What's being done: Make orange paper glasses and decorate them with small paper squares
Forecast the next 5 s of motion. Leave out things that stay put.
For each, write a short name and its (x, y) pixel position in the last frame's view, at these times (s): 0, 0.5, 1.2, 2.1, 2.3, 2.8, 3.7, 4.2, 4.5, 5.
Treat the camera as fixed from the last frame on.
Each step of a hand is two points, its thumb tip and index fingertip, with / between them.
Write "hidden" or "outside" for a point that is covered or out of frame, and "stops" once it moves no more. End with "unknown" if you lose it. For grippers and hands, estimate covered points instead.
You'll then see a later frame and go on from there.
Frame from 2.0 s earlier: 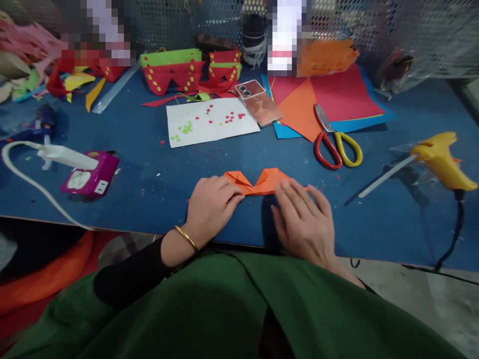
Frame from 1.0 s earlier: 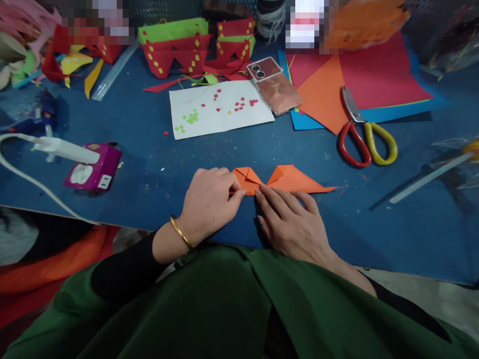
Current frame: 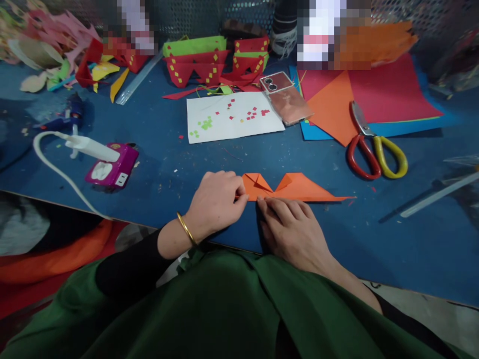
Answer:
left hand: (242, 195)/(238, 202) (236, 195)/(231, 202) (229, 195)/(224, 202) (233, 212)/(237, 201) (235, 221)/(239, 202) (218, 206)/(223, 199) (234, 197)/(230, 209) (234, 194)/(228, 207) (214, 172)/(208, 191) (236, 224)/(240, 203)
right hand: (264, 220)/(258, 198) (259, 222)/(254, 201) (248, 223)/(246, 201) (250, 222)/(243, 202) (253, 223)/(245, 202) (249, 227)/(235, 203) (252, 228)/(231, 203) (252, 228)/(230, 205) (251, 228)/(232, 205) (248, 227)/(244, 200)

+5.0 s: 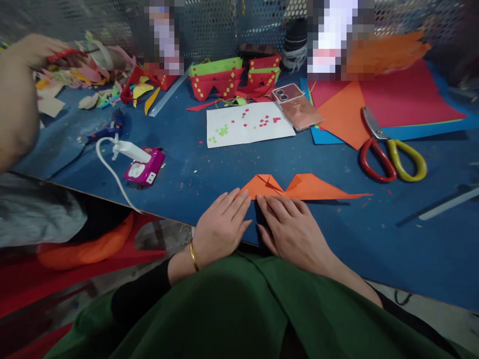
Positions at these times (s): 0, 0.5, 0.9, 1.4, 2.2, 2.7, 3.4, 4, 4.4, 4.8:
orange folded paper glasses: (284, 193) (284, 193) (286, 191) (285, 191) (285, 191) (285, 190) (301, 149) (296, 155) (281, 137) (290, 129)
left hand: (249, 219)/(253, 199) (245, 221)/(245, 198) (295, 243)/(289, 201) (291, 244)/(287, 200) (244, 235)/(246, 195) (257, 207)/(262, 196) (307, 135)/(293, 147) (302, 140)/(290, 154) (278, 121)/(269, 135) (287, 119)/(282, 136)
right hand: (260, 222)/(256, 197) (328, 214)/(329, 197) (323, 213)/(329, 195) (302, 222)/(305, 201) (339, 218)/(353, 197) (322, 202)/(312, 200) (316, 139)/(312, 148) (322, 153)/(334, 168) (355, 136)/(360, 145) (364, 113)/(337, 123)

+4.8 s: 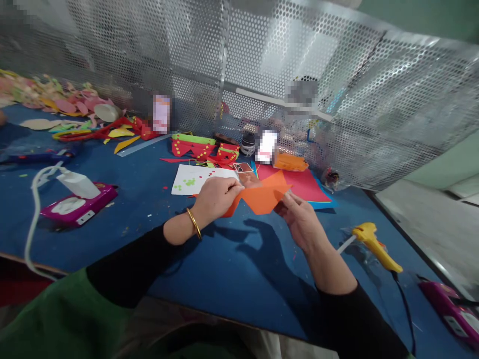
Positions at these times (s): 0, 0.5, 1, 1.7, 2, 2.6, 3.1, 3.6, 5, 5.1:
orange folded paper glasses: (244, 193) (254, 205) (260, 201) (261, 215) (277, 207) (276, 210) (278, 208) (266, 212) (258, 219) (257, 222)
left hand: (242, 187)/(239, 197) (249, 201)/(245, 208) (248, 195)/(244, 203) (256, 207)/(250, 211) (243, 191)/(237, 195) (242, 186)/(228, 194) (250, 182)/(245, 192) (249, 187)/(242, 196) (255, 211)/(252, 213) (256, 213)/(252, 216)
right hand: (281, 193)/(272, 195) (283, 196)/(283, 201) (288, 193)/(300, 179) (267, 208)/(268, 215) (278, 204)/(280, 212) (277, 205)/(280, 216) (277, 204)/(281, 216) (266, 208)/(268, 217) (263, 214)/(265, 222) (260, 214)/(261, 222)

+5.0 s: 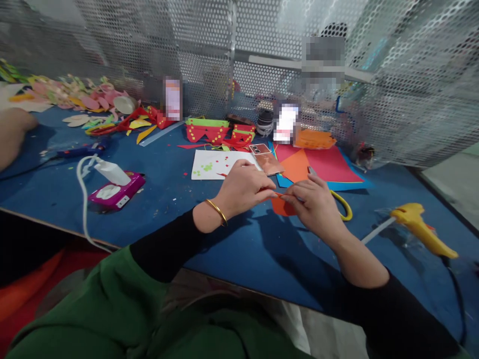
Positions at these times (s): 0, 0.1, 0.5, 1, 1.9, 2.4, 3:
orange folded paper glasses: (278, 199) (278, 202) (264, 186) (263, 179) (297, 180) (278, 200) (283, 202)
left hand: (275, 191)/(271, 193) (277, 193)/(272, 197) (268, 180)/(259, 186) (267, 174)/(259, 181) (241, 145)/(233, 154) (277, 195)/(271, 197) (281, 200)/(274, 203)
right hand: (284, 193)/(286, 202) (281, 194)/(282, 202) (296, 185)/(299, 195) (319, 173)/(319, 180) (322, 178)/(322, 186) (284, 192)/(284, 199) (291, 198)/(287, 203)

